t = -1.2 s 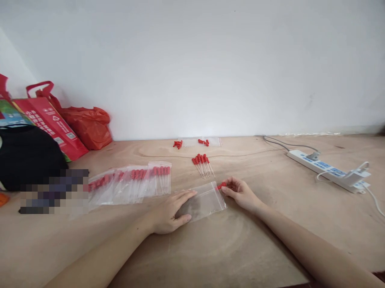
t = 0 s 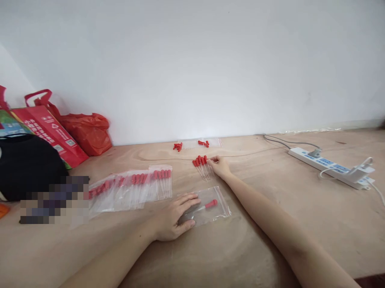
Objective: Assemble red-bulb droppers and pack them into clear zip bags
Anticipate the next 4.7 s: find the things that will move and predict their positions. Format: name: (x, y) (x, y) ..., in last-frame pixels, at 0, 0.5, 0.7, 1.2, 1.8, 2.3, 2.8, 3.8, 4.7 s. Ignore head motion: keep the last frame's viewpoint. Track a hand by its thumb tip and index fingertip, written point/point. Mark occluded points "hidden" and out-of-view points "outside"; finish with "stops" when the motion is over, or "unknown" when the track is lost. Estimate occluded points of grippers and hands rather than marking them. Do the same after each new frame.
red-bulb dropper: (208, 165) (211, 163) (216, 162) (238, 185) (238, 179) (234, 181) (213, 201) (207, 207) (207, 207)
red-bulb dropper: (206, 165) (206, 165) (206, 165) (206, 165) (206, 165) (206, 165) (206, 165) (244, 185) (224, 197)
right hand: (208, 161)/(210, 161) (208, 153)/(209, 156) (218, 151)/(219, 155) (245, 173)/(242, 174) (245, 166)/(244, 168) (241, 172)/(240, 172) (221, 197)/(222, 195) (244, 184)/(245, 185) (228, 195)/(227, 195)

